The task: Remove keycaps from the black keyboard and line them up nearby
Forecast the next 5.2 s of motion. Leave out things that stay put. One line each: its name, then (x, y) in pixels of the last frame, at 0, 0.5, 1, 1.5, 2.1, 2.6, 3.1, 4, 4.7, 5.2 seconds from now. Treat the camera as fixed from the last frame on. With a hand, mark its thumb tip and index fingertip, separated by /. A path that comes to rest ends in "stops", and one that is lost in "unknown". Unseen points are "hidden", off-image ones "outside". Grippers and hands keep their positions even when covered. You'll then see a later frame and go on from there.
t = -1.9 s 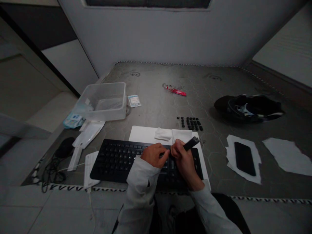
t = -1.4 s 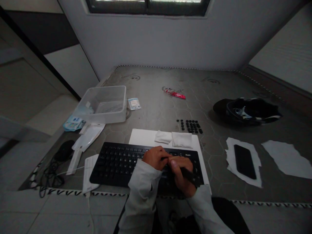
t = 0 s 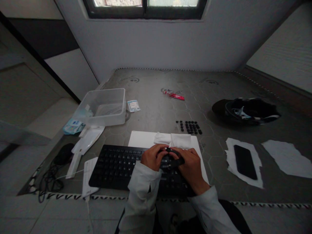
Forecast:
black-handled prying tool: (176, 163) (176, 163) (176, 163) (175, 163) (175, 163) (176, 163) (175, 164) (175, 162) (193, 152) (191, 123)
black keycap: (168, 150) (168, 150) (169, 151) (168, 152) (168, 152) (168, 151) (168, 151) (168, 150) (182, 144) hidden
right hand: (172, 154)/(170, 150) (172, 154)/(170, 150) (172, 154)/(170, 151) (172, 154)/(170, 153) (172, 154)/(171, 154) (172, 154)/(169, 150) (172, 154)/(169, 149) (171, 154)/(169, 149) (189, 148)/(185, 147) (187, 125)/(188, 125)

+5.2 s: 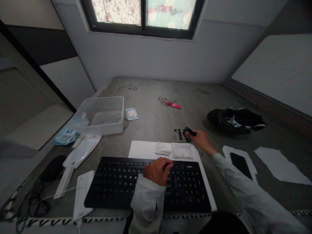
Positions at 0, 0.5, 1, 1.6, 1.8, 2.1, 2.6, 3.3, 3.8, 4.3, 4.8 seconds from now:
black-handled prying tool: (191, 132) (179, 129) (179, 128) (179, 129) (179, 129) (180, 126) (211, 135) (202, 166) (193, 183) (194, 188) (196, 194)
left hand: (171, 164)/(172, 164) (170, 165)/(172, 165) (170, 165)/(172, 165) (170, 165)/(172, 165) (170, 164)/(172, 165) (170, 164)/(172, 165) (170, 164)/(172, 165) (172, 166)/(172, 173) (172, 172)/(172, 178) (172, 180)/(175, 175) (170, 164)/(167, 163)
right hand: (187, 133)/(188, 134) (178, 132)/(181, 132) (178, 132)/(181, 132) (178, 132)/(181, 133) (178, 133)/(181, 133) (178, 129)/(181, 131) (207, 131)/(202, 138) (187, 159)/(189, 173) (179, 172)/(180, 187) unknown

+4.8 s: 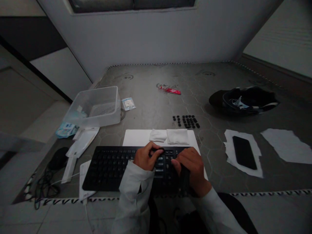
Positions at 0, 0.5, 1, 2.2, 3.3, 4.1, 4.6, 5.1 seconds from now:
black-handled prying tool: (184, 178) (176, 170) (176, 167) (175, 164) (176, 162) (189, 156) (183, 112) (178, 119)
black keycap: (160, 150) (164, 152) (162, 148) (166, 145) (165, 147) (175, 141) hidden hidden
left hand: (161, 150)/(160, 150) (160, 152)/(163, 149) (162, 151)/(161, 143) (162, 152)/(164, 141) (163, 154)/(164, 144) (163, 153)/(165, 149) stops
right hand: (173, 160)/(178, 168) (169, 154)/(171, 157) (169, 154)/(168, 150) (168, 154)/(167, 143) (169, 151)/(169, 151) (179, 147)/(179, 146) (178, 118)/(184, 120) (176, 124)/(181, 124)

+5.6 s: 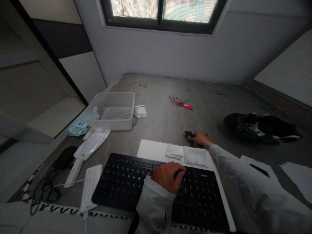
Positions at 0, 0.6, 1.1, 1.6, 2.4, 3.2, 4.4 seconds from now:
black-handled prying tool: (191, 135) (190, 135) (192, 132) (199, 143) (230, 198) outside (240, 206)
left hand: (182, 173)/(186, 172) (182, 173)/(185, 172) (182, 173)/(185, 171) (184, 174)/(185, 172) (186, 177)/(187, 173) (185, 202)/(189, 196) (183, 206)/(188, 197)

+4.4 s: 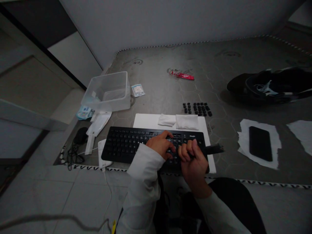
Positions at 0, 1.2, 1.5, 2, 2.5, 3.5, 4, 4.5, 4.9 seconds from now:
black keyboard: (155, 148) (155, 148) (155, 148) (155, 148) (155, 148) (150, 147) (150, 147) (142, 147) (138, 146)
black-handled prying tool: (210, 150) (217, 165) (197, 157) (198, 155) (194, 153) (198, 135) (207, 132) (199, 133) (193, 134)
black keycap: hidden (172, 136) (178, 135) (183, 136) (181, 133) (178, 133) (173, 130) (168, 127) (165, 125)
left hand: (170, 158)/(175, 152) (173, 140)/(174, 136) (177, 136)/(179, 133) (181, 140)/(184, 134) (178, 135)/(182, 132) (173, 135)/(179, 131) (171, 132)/(176, 129) (166, 129)/(169, 126) (164, 127)/(165, 125)
right hand: (193, 139)/(192, 156) (197, 144)/(198, 156) (184, 141)/(186, 138) (186, 140)/(185, 136) (187, 137)/(184, 135) (199, 133)/(194, 128) (206, 133)/(207, 128) (198, 133)/(195, 128) (196, 133)/(192, 127)

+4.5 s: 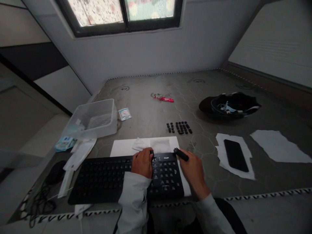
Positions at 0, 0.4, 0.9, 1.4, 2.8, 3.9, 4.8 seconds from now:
black-handled prying tool: (181, 155) (176, 156) (177, 156) (177, 170) hidden hidden (200, 213)
black keycap: (152, 152) (149, 151) (154, 151) (166, 156) (172, 133) (171, 132) (167, 142)
left hand: (150, 155)/(153, 151) (148, 153)/(150, 150) (152, 153)/(153, 149) (162, 158)/(164, 156) (143, 155)/(144, 155) (143, 155)/(144, 155) (142, 165)/(144, 163)
right hand: (180, 155)/(177, 149) (178, 155)/(174, 149) (177, 152)/(175, 146) (168, 160)/(166, 158) (173, 135)/(177, 137) (172, 135)/(176, 137) (189, 203)/(186, 203)

